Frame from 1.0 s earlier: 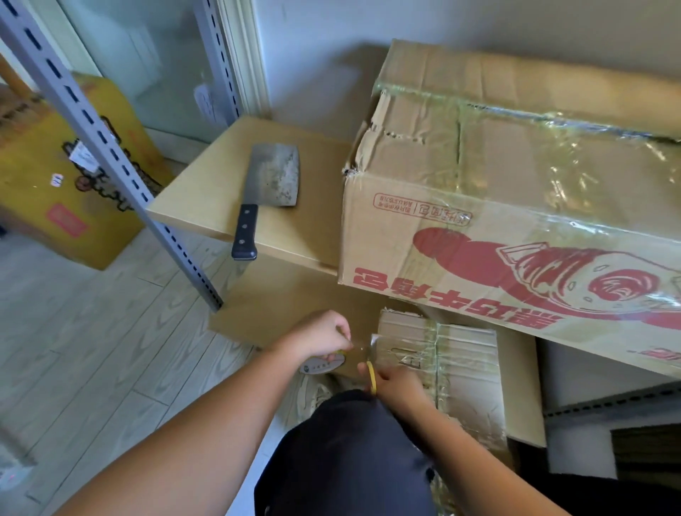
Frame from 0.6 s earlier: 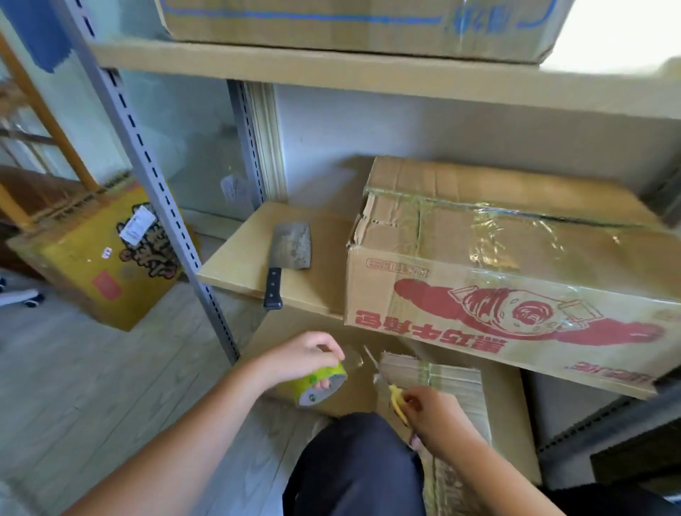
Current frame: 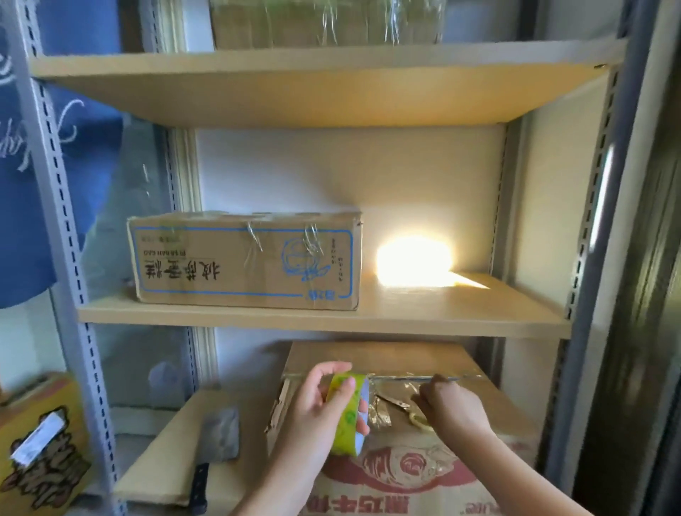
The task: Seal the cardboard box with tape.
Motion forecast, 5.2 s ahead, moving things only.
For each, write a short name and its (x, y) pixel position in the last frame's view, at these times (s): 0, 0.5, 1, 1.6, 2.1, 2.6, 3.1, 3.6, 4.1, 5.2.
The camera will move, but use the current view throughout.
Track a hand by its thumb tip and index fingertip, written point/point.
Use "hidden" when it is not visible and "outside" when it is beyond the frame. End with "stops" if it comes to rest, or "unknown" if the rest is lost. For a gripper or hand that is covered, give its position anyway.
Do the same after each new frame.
green tape roll: (348, 414) (419, 385) (438, 378) (437, 395) (423, 364) stops
left hand: (352, 384)/(353, 375) (435, 356)/(434, 339) (466, 376)/(469, 344) (455, 372)/(442, 358) (421, 332)/(425, 338) (428, 330)/(415, 324) outside outside outside outside
right hand: (413, 392)/(427, 408) (422, 322)/(428, 330) (445, 324)/(435, 332) (456, 322)/(447, 330) (421, 300)/(415, 297) (412, 300)/(408, 285) outside outside outside outside

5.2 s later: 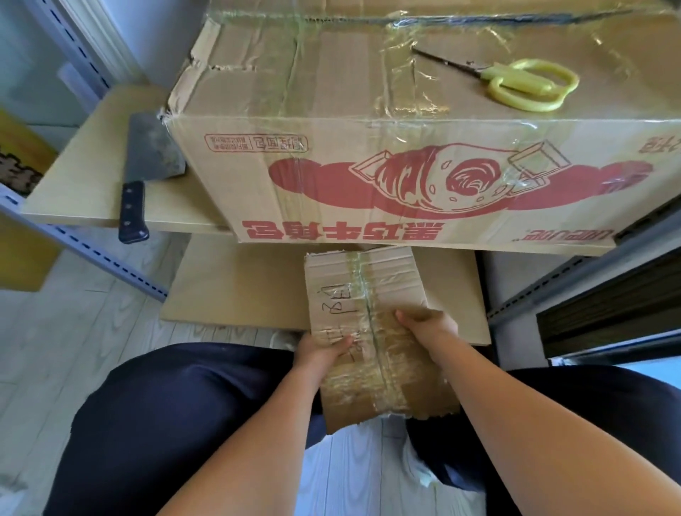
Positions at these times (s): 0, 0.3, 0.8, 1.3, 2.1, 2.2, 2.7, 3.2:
small taped cardboard box: (376, 335) (376, 325) (365, 412) (383, 422) (350, 335) (344, 325) (277, 296) (249, 282)
left hand: (356, 342)/(337, 334) (351, 318)/(323, 320) (304, 321)/(316, 355) (338, 407)/(332, 406) (322, 348)/(314, 348) (313, 339)/(300, 340) (236, 325)/(211, 347) (191, 288)/(186, 292)
right hand: (395, 309)/(418, 318) (392, 321)/(413, 315) (462, 306)/(412, 341) (420, 394)/(419, 378) (384, 346)/(401, 340) (375, 338)/(394, 338) (293, 329)/(293, 339) (291, 279)/(321, 272)

